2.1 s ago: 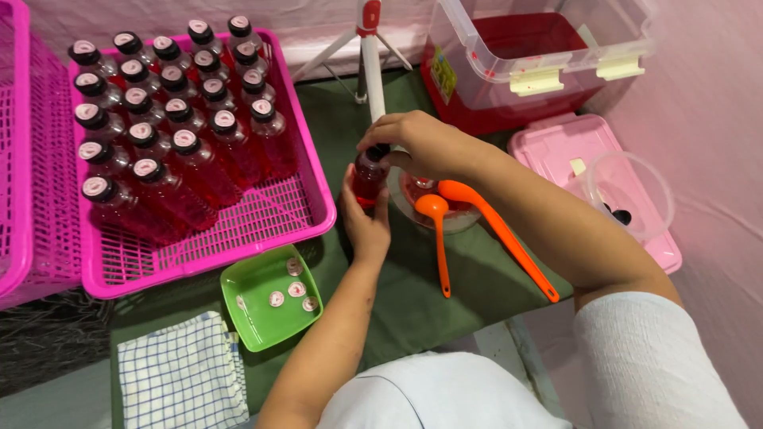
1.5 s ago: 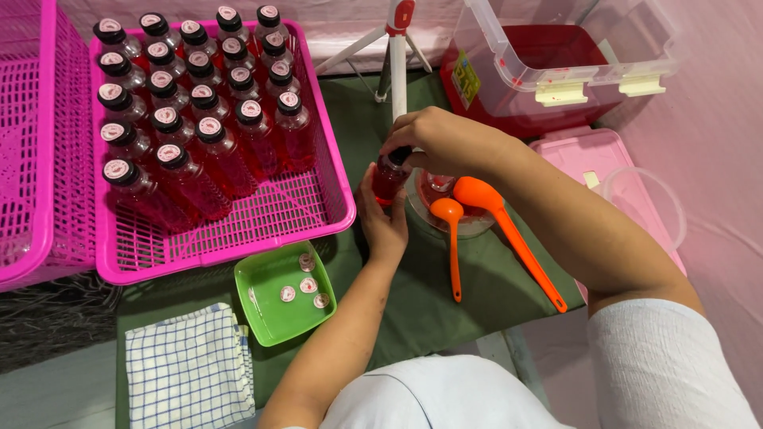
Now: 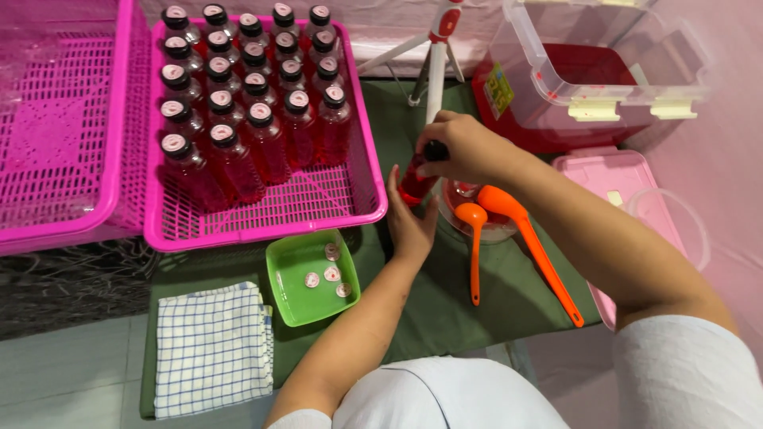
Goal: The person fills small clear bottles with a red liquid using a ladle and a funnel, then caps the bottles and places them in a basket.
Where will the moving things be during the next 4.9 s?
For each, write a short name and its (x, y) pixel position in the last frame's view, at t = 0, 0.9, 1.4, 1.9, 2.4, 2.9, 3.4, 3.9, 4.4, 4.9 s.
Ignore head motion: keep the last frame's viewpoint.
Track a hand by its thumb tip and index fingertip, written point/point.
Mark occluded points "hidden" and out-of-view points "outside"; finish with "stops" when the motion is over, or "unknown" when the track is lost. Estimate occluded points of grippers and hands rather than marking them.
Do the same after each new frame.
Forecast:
black-capped bottle of red liquid: (421, 174) (306, 164) (293, 152) stops
left hand: (437, 198)/(394, 168) (443, 206)/(402, 181) (447, 207)/(423, 181) (422, 207)/(405, 174) (357, 233)/(358, 186) outside outside outside outside (10, 94)/outside
right hand: (421, 176)/(422, 153) (308, 165)/(300, 135) (333, 196)/(318, 137) (408, 245)/(418, 221) (405, 247)/(405, 230) (406, 262)/(416, 238) (415, 263)/(427, 241) (421, 269)/(431, 248) (410, 267)/(418, 246) (397, 262)/(401, 243)

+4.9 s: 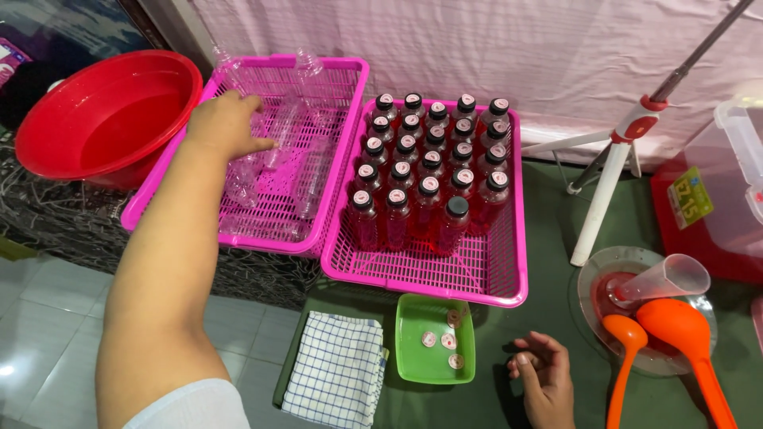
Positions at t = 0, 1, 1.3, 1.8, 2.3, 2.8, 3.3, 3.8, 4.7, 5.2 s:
empty clear bottle: hidden (520, 253) (661, 186) (574, 240) (592, 245) stops
empty clear bottle: hidden hidden hidden (292, 181) (283, 185) (436, 214) (620, 286) (548, 258) (555, 255) (555, 255)
left hand: (275, 147)/(260, 107) (469, 179)/(457, 159) (338, 109)/(318, 83) (290, 156)/(277, 125) (308, 183)/(277, 121) (398, 245)/(418, 177) (495, 233)/(505, 131) (298, 141)/(275, 113) (309, 158)/(286, 117) (285, 175)/(267, 108)
right hand: (523, 357)/(533, 338) (523, 275)/(574, 217) (638, 189)/(717, 158) (553, 258)/(579, 192) (623, 313)/(662, 248) (566, 328)/(612, 247) (617, 289)/(638, 229) (524, 263)/(539, 227) (554, 276)/(587, 215) (511, 418)/(517, 392)

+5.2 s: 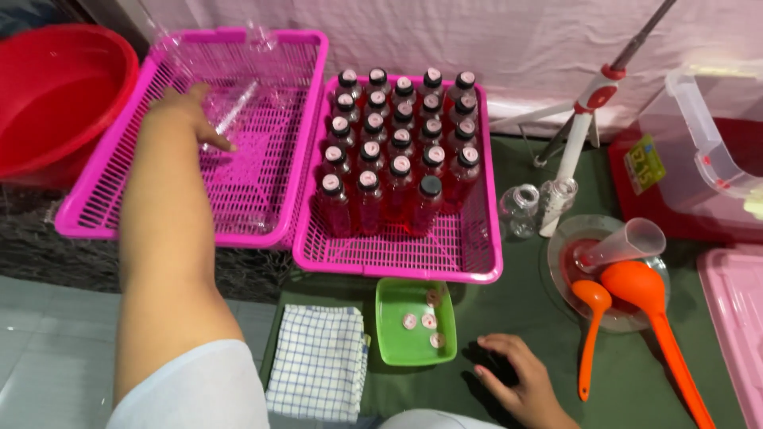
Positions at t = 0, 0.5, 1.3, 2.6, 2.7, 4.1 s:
empty clear bottle: hidden (251, 116) (337, 117) (578, 284) stops
empty clear bottle: hidden hidden (310, 87) (492, 346) (495, 336) (498, 258)
left hand: (234, 153)/(206, 82) (247, 158)/(231, 133) (288, 114)/(313, 48) (472, 316)/(480, 282) (474, 313)/(478, 278) (391, 314)/(415, 282)
right hand: (478, 370)/(482, 346) (474, 357)/(476, 336) (481, 317)/(490, 279) (514, 278)/(574, 230) (548, 337)/(591, 276) (499, 257)/(497, 231)

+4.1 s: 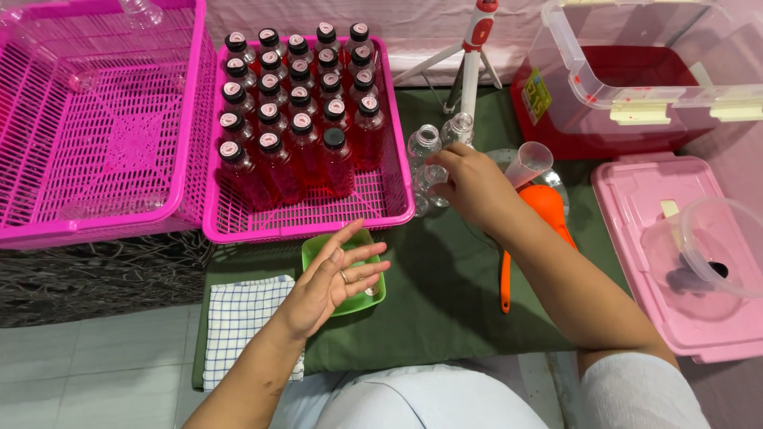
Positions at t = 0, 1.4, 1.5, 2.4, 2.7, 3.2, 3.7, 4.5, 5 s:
empty clear bottle: (432, 187) (424, 146) stops
empty clear bottle: (143, 17) (143, 17) (143, 17) outside (116, 54) outside (480, 214) (462, 184) (459, 184)
empty clear bottle: (27, 16) (27, 16) (27, 16) (86, 29) (98, 32) (221, 28) (448, 263) (429, 198) (425, 192)
left hand: (338, 251)/(359, 223) (120, 108)/(140, 89) (69, 31)/(64, 17) outside (133, 28)/(79, 7) (239, 33)/outside (463, 289)/(468, 242) (433, 220)/(434, 174) (428, 216)/(429, 164)
right hand: (434, 189)/(429, 165) (480, 194)/(507, 146) (478, 234)/(493, 210) (452, 262)/(455, 251) (451, 259)/(453, 247) (431, 260)/(432, 251) (455, 260)/(450, 188) (434, 218)/(461, 169) (446, 216)/(469, 175)

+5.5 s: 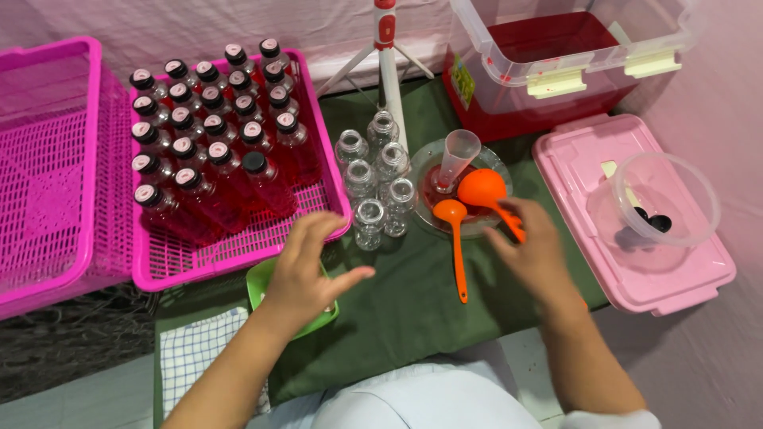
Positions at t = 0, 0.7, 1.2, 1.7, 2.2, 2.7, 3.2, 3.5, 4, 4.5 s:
large orange ladle: (498, 205) (535, 198) (572, 148) outside (542, 46) (565, 55) (611, 26) (625, 9) (620, 55) (592, 123)
left hand: (373, 270)/(348, 220) (276, 282)/(259, 263) (251, 284)/(229, 266) (219, 299)/(196, 283) (224, 294)/(201, 279) (231, 293)/(210, 277) (239, 292)/(219, 275) (243, 291)/(224, 273) (248, 289)/(229, 271) (254, 291)/(237, 272)
right hand: (485, 230)/(502, 201) (583, 261)/(578, 255) (620, 233)/(626, 220) outside (577, 22)/(575, 29) (665, 26)/(664, 21) outside outside outside (743, 92)/(749, 88)

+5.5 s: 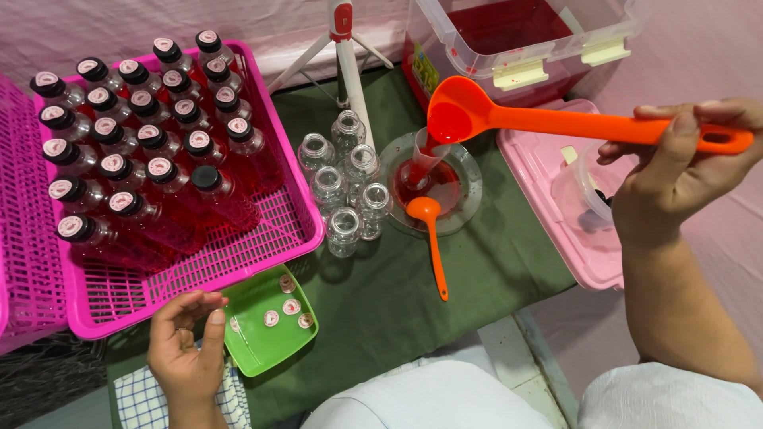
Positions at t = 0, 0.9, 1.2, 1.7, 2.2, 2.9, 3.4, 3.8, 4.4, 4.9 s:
large orange ladle: (554, 122) (491, 172) (560, 119) (512, 17) (544, 27) (569, 9) (585, 10) (565, 98) (519, 154) (537, 170)
right hand: (690, 115)/(706, 112) (563, 279)/(576, 280) (711, 179)/(709, 167) (544, 1)/outside outside outside outside (723, 92)/(725, 88) (607, 223)/(617, 217) (636, 260)/(653, 256)

